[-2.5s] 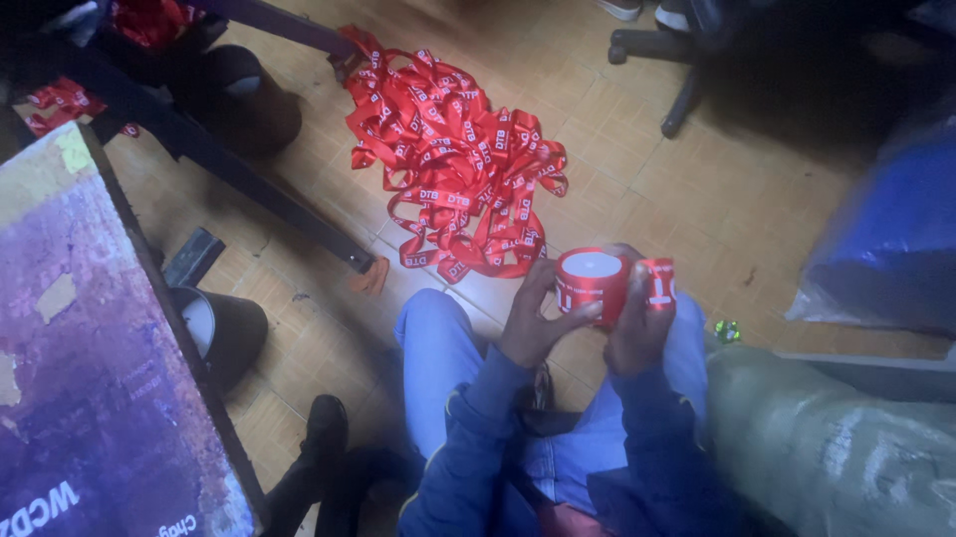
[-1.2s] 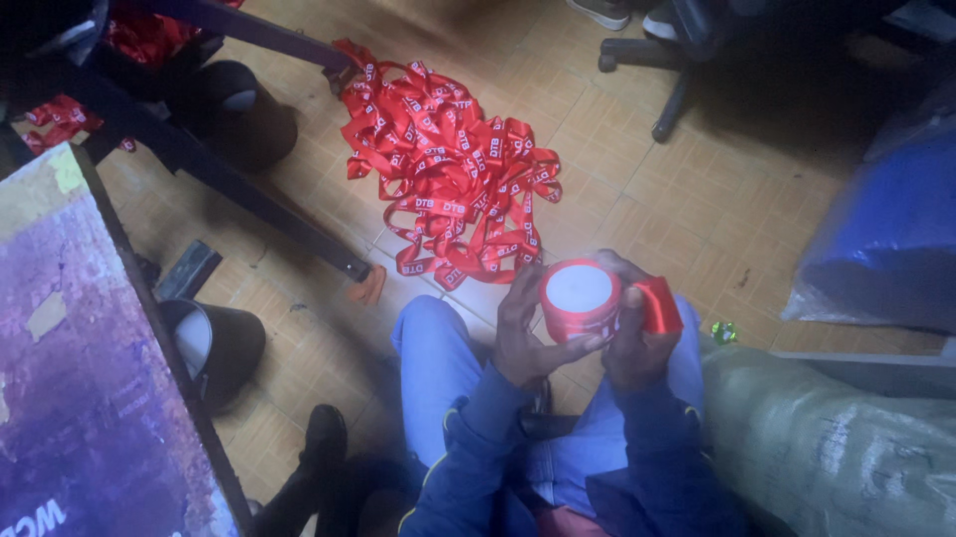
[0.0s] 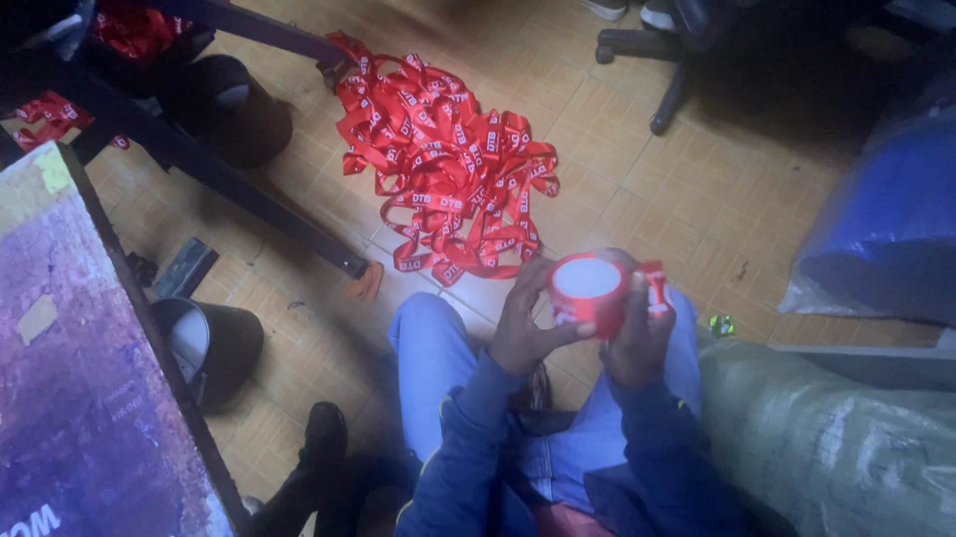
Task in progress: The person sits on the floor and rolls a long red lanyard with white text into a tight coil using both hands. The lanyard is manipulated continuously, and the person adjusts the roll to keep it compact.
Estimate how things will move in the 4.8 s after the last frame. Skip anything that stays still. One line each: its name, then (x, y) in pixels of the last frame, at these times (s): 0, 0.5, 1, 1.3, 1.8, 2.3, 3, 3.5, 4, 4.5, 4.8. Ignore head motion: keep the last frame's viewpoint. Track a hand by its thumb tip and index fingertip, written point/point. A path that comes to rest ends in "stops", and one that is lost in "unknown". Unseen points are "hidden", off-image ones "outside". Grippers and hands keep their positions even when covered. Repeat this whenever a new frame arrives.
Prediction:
red lanyard roll with white text: (589, 294) (580, 300) (578, 304) (575, 297) (572, 292) (567, 292) (574, 300) (571, 302) (571, 304) (581, 303) (591, 291)
left hand: (595, 346)/(581, 280) (597, 358)/(581, 280) (592, 360)/(578, 275) (603, 336)/(561, 274) (600, 328)/(560, 274) (605, 334)/(565, 273) (600, 338)/(571, 276) (597, 338)/(567, 282) (595, 340)/(564, 280) (601, 342)/(568, 283) (597, 331)/(576, 279)
right hand: (618, 304)/(637, 291) (625, 297)/(632, 277) (616, 288)/(614, 280) (619, 273)/(615, 258) (609, 291)/(597, 268) (602, 279)/(591, 263) (615, 274)/(596, 272) (612, 290)/(619, 278) (608, 310)/(616, 285) (631, 279)/(622, 284) (623, 260)/(612, 256)

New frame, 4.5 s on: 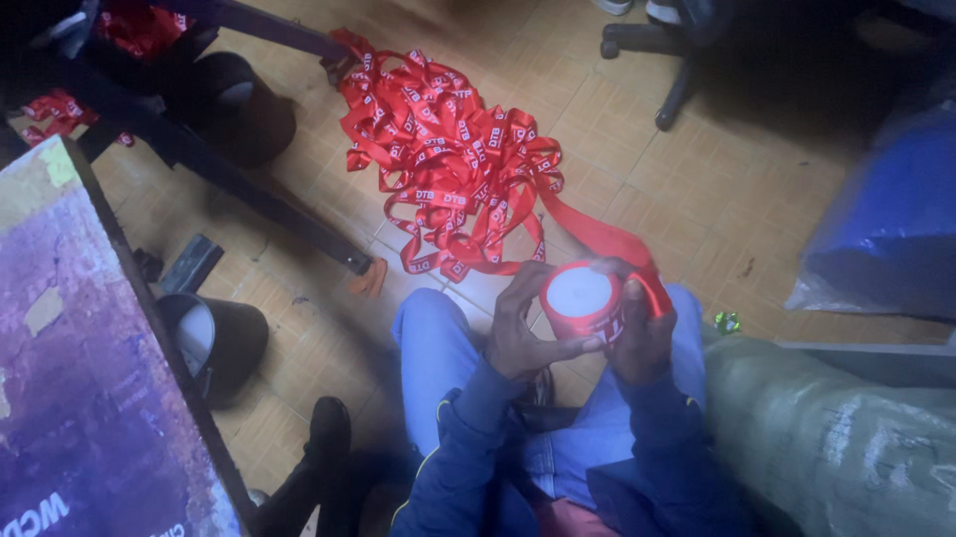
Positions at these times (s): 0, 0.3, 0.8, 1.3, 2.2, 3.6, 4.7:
red lanyard roll with white text: (583, 301) (592, 289) (600, 276) (594, 272) (580, 290) (590, 277) (574, 286)
left hand: (602, 340)/(569, 281) (598, 329)/(577, 277) (602, 308)/(576, 262) (616, 319)/(583, 255) (607, 332)/(578, 269) (625, 313)/(581, 256) (610, 310)/(568, 260)
right hand: (632, 277)/(624, 282) (624, 257)/(614, 254) (644, 256)/(628, 260) (634, 253)/(628, 271) (621, 269)/(626, 276) (637, 265)/(630, 287) (624, 269)/(612, 281)

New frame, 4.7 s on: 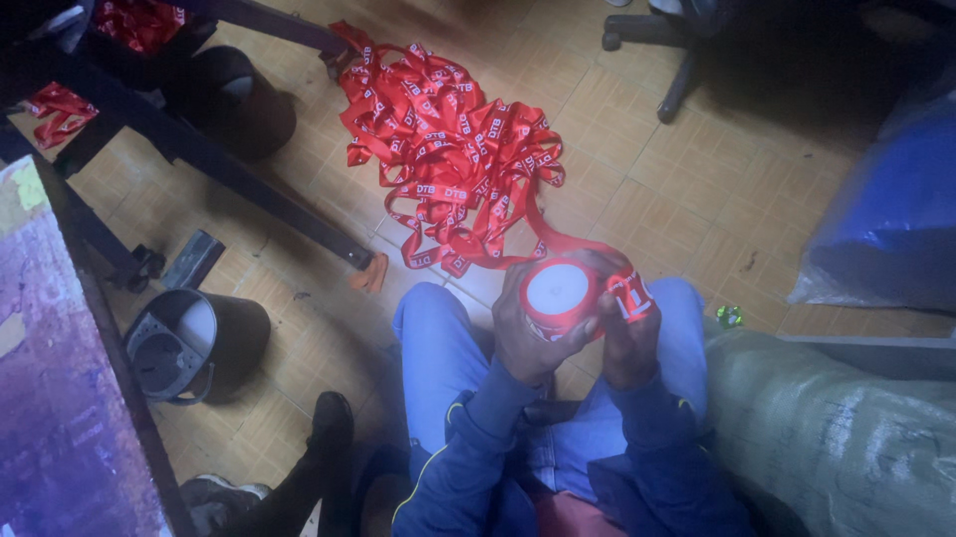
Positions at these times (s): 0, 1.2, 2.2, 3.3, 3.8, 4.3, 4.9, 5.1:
left hand: (594, 324)/(554, 270) (589, 316)/(551, 264) (586, 322)/(555, 268) (587, 316)/(554, 266) (584, 309)/(557, 276) (585, 307)/(558, 278) (595, 318)/(561, 273) (583, 319)/(564, 271)
right hand: (612, 279)/(600, 291) (595, 279)/(576, 268) (588, 268)/(581, 254) (592, 273)/(583, 263) (596, 271)/(578, 264) (597, 257)/(594, 256) (592, 293)/(598, 269) (593, 267)/(584, 257)

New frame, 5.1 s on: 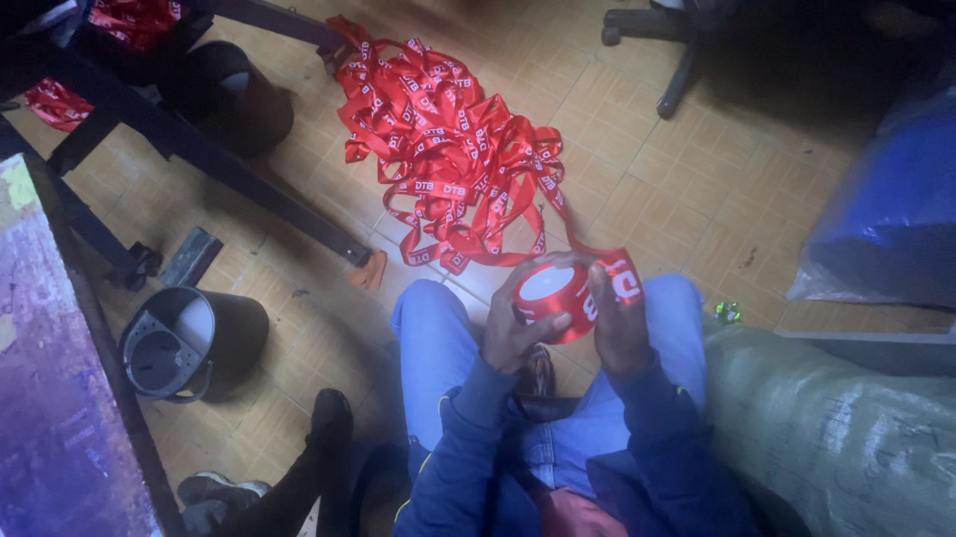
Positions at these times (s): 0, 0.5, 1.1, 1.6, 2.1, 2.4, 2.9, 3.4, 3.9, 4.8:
left hand: (582, 318)/(563, 269) (575, 305)/(548, 267) (580, 316)/(571, 265) (575, 303)/(562, 266) (582, 297)/(563, 270) (569, 297)/(563, 281) (575, 303)/(578, 280) (577, 325)/(573, 259) (593, 341)/(577, 264) (594, 307)/(556, 274)
right hand: (592, 265)/(583, 255) (574, 266)/(576, 258) (591, 254)/(584, 276) (587, 263)/(584, 263) (596, 263)/(582, 256) (597, 261)/(580, 264) (603, 263)/(584, 275) (602, 258)/(585, 270) (588, 257)/(570, 276) (583, 292)/(593, 278)

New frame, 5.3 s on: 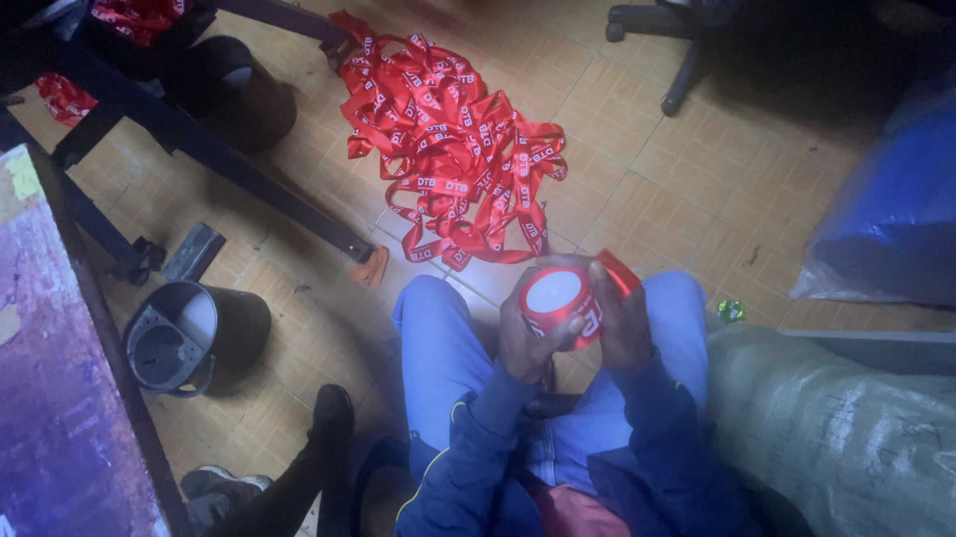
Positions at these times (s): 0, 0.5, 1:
red lanyard roll with white text: (559, 303) (562, 290) (581, 288)
right hand: (581, 261)/(577, 276) (595, 254)/(573, 262) (620, 269)/(609, 284)

